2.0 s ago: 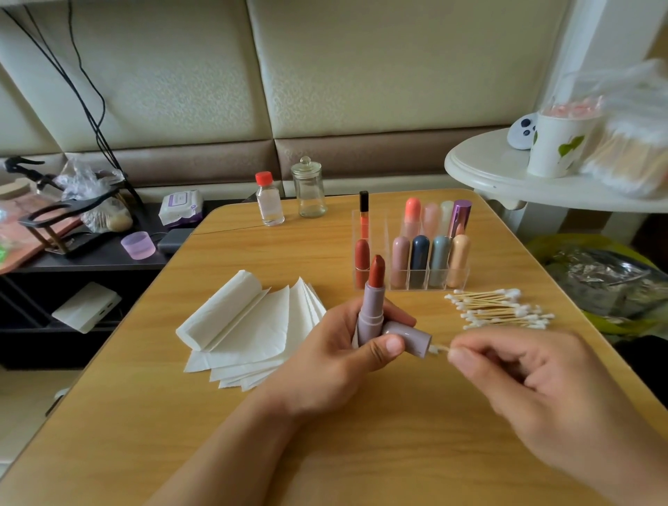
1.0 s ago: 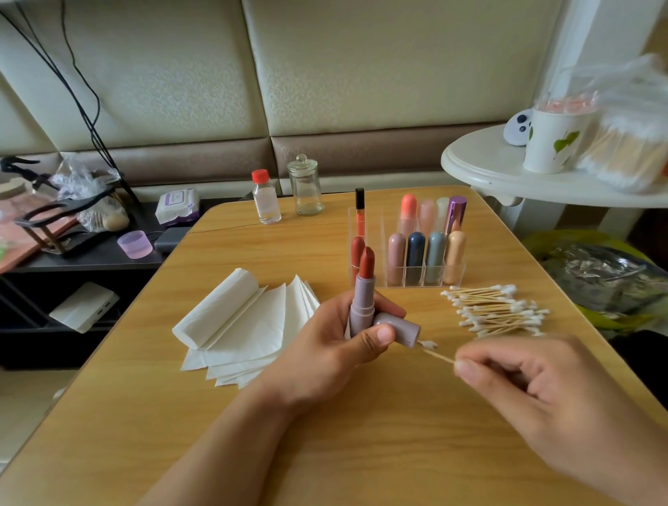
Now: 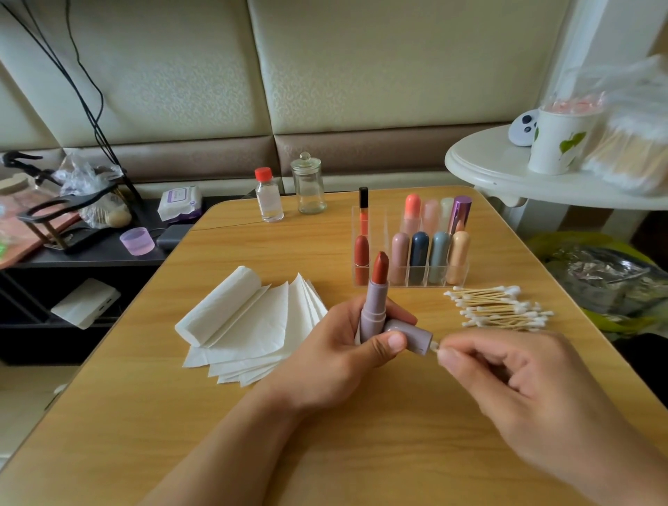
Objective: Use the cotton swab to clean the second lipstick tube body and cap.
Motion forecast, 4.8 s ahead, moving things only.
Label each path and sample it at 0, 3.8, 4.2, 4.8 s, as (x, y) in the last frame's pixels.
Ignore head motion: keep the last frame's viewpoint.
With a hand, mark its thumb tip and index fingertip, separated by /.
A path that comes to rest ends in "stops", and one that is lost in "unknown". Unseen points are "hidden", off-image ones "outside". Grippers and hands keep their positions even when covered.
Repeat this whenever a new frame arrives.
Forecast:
lavender lipstick tube with red bullet: (375, 299) (329, 285) (334, 291) (342, 300)
lavender lipstick cap: (411, 337) (374, 309) (383, 318) (397, 331)
wooden cotton swab: (437, 345) (446, 324) (435, 350) (424, 377)
crumpled white tissue: hidden (357, 355) (362, 357) (370, 361)
left hand: (405, 333)/(412, 324) (391, 317)/(395, 283) unknown
right hand: (442, 352)/(445, 385) (499, 328)/(422, 316) unknown

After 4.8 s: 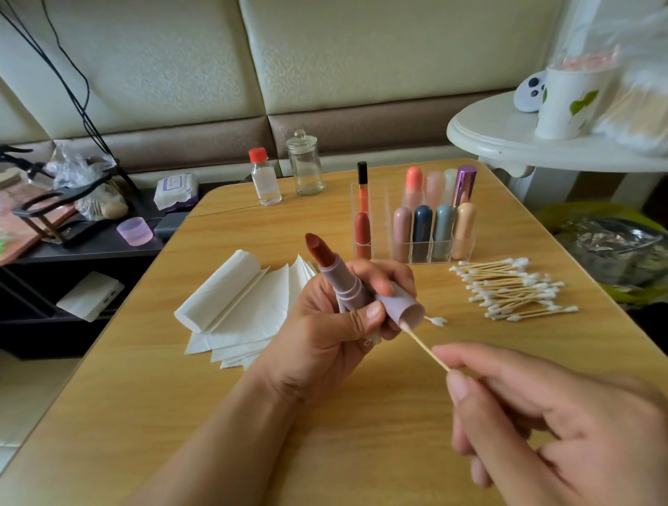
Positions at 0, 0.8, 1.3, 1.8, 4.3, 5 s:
lavender lipstick tube with red bullet: (341, 276) (361, 276) (360, 274) (362, 276) hidden hidden
wooden cotton swab: (430, 352) (459, 322) (455, 318) (457, 319) hidden hidden
left hand: (400, 301)/(399, 286) (406, 310)/(417, 294) stops
right hand: (458, 389)/(422, 378) (491, 340)/(463, 326) (489, 338)/(467, 320) (488, 341)/(457, 328) unknown

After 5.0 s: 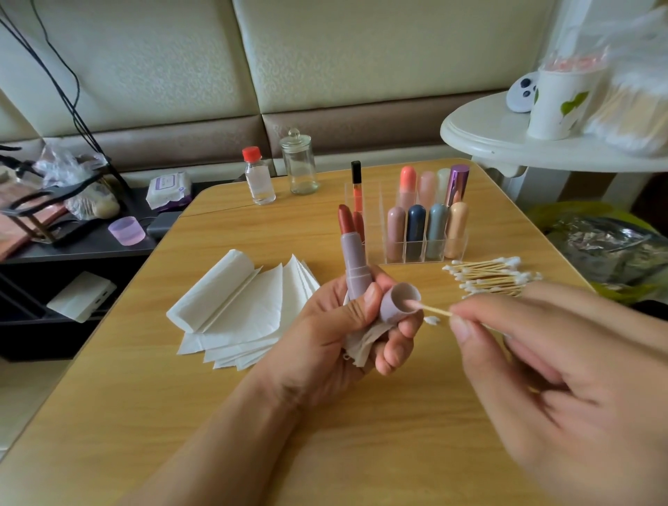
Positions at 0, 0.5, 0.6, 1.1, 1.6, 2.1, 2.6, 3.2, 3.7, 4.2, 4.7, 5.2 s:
lavender lipstick tube with red bullet: hidden hidden hidden (360, 262) (367, 264) (349, 253) (350, 256) (337, 251) (300, 241) stops
lavender lipstick cap: hidden hidden hidden (381, 319) (401, 337) (385, 295) (383, 320) (364, 301) (348, 250) (350, 248) (344, 246) (353, 249)
wooden cotton swab: hidden hidden hidden (410, 309) (437, 336) (424, 289) (417, 318) (386, 328) (415, 315) (416, 318) (418, 322) (420, 327)
crumpled white tissue: hidden hidden hidden (354, 358) (361, 354) (352, 340) (347, 344) (340, 353) (339, 302) (351, 304) (370, 321) (417, 291)

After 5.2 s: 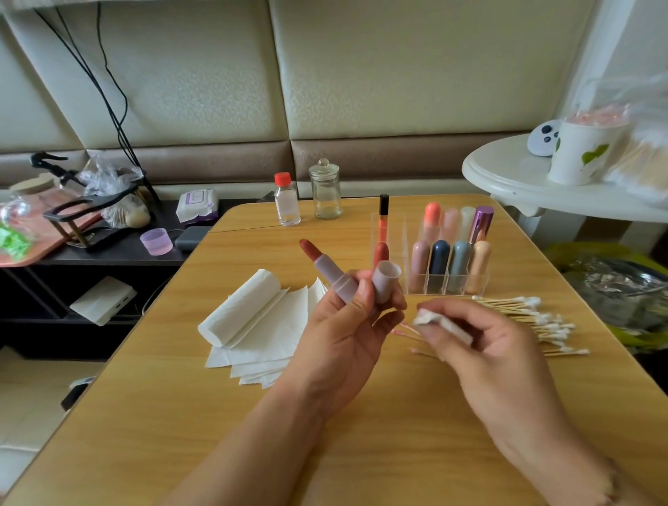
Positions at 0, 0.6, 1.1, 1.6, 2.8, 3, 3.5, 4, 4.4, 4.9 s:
lavender lipstick tube with red bullet: (331, 271) (374, 284) (383, 289) (384, 288) (379, 288) (382, 286) (375, 286) (368, 279) (394, 301) (362, 277)
lavender lipstick cap: (385, 281) (425, 318) (432, 326) (430, 330) (430, 327) (430, 329) (426, 322) (421, 316) (435, 330) (412, 302)
crumpled white tissue: (444, 326) (476, 329) (476, 327) (468, 336) (447, 334) (448, 333) (441, 323) (438, 315) (451, 335) (477, 324)
left hand: (374, 282)/(388, 289) (411, 310)/(417, 314) (418, 315)/(415, 327) (418, 313)/(413, 326) (411, 311)/(411, 324) (415, 310)/(417, 327) (408, 307)/(407, 318) (403, 298)/(410, 314) (421, 322)/(418, 307) (397, 296)/(402, 305)
right hand: (416, 323)/(414, 309) (454, 332)/(436, 315) (463, 342)/(461, 330) (459, 340)/(447, 327) (455, 308)/(445, 322) (455, 343)/(462, 337) (437, 308)/(451, 353) (446, 315)/(456, 317) (443, 332)/(467, 352) (504, 325)/(538, 366)

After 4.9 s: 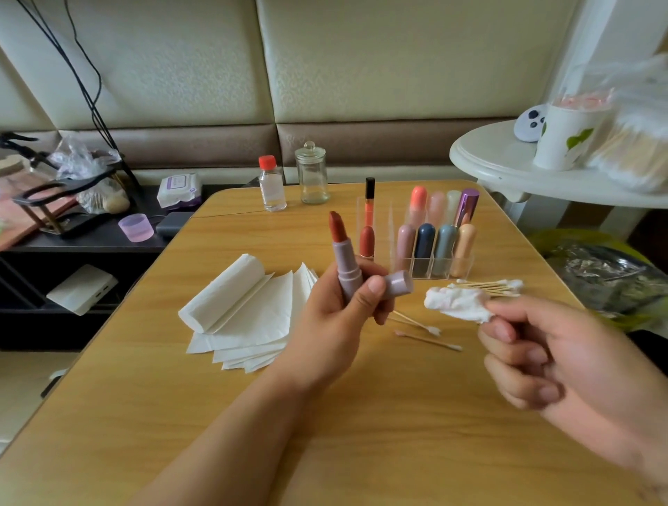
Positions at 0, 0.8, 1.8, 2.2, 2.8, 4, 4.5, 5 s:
lavender lipstick tube with red bullet: (345, 260) (339, 255) (363, 272) (365, 279) (366, 269) (394, 289) (382, 235) (382, 256)
lavender lipstick cap: (396, 285) (389, 274) (438, 287) (443, 294) (450, 292) (426, 280) (394, 210) (385, 235)
crumpled white tissue: (458, 304) (414, 384) stops
left hand: (381, 278)/(386, 287) (380, 275)/(399, 253) (357, 259)/(389, 253) (363, 257)/(381, 257) (364, 258)/(397, 267) (376, 267)/(388, 268) (346, 250)/(360, 245) (347, 253)/(370, 249)
right hand: (486, 305)/(518, 344) (386, 299)/(381, 257) (398, 287)/(389, 307) (386, 282)/(385, 303) (379, 279)/(394, 301) (395, 305)/(394, 282) (383, 228)/(383, 200) (394, 243)/(402, 233)

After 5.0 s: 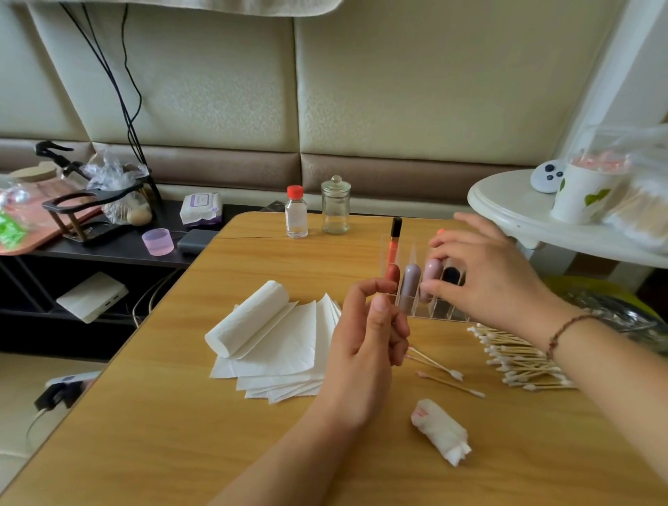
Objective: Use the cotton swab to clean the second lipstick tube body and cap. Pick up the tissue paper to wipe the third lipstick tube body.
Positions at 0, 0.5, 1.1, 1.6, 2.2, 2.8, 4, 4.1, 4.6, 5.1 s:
crumpled white tissue: (440, 431) (440, 431) (440, 431) (440, 431) (440, 431) (431, 415) (434, 322) (428, 328) (408, 318) (419, 346)
pink lipstick tube: (427, 292) (421, 334) (427, 347) (413, 310) (402, 307) (414, 303) (447, 306) (444, 313) (424, 314) (436, 327)
pink lipstick cap: (433, 270) (444, 307) (442, 328) (462, 314) (442, 340) hidden hidden hidden hidden hidden
left hand: (384, 294)/(402, 290) (440, 332)/(433, 312) (445, 344)/(435, 340) (406, 323)/(410, 303) (391, 305)/(408, 289) (412, 316)/(422, 299) (435, 317)/(437, 320) (426, 312)/(440, 326) (412, 302)/(424, 333) (433, 320)/(431, 326)
right hand: (419, 283)/(427, 273) (436, 321)/(428, 319) (435, 331)/(421, 340) (448, 328)/(460, 308) (420, 354)/(452, 360) (434, 415)/(457, 393) (435, 319)/(444, 299) (426, 326)/(435, 299) (424, 345)/(412, 337) (441, 322)/(410, 370)

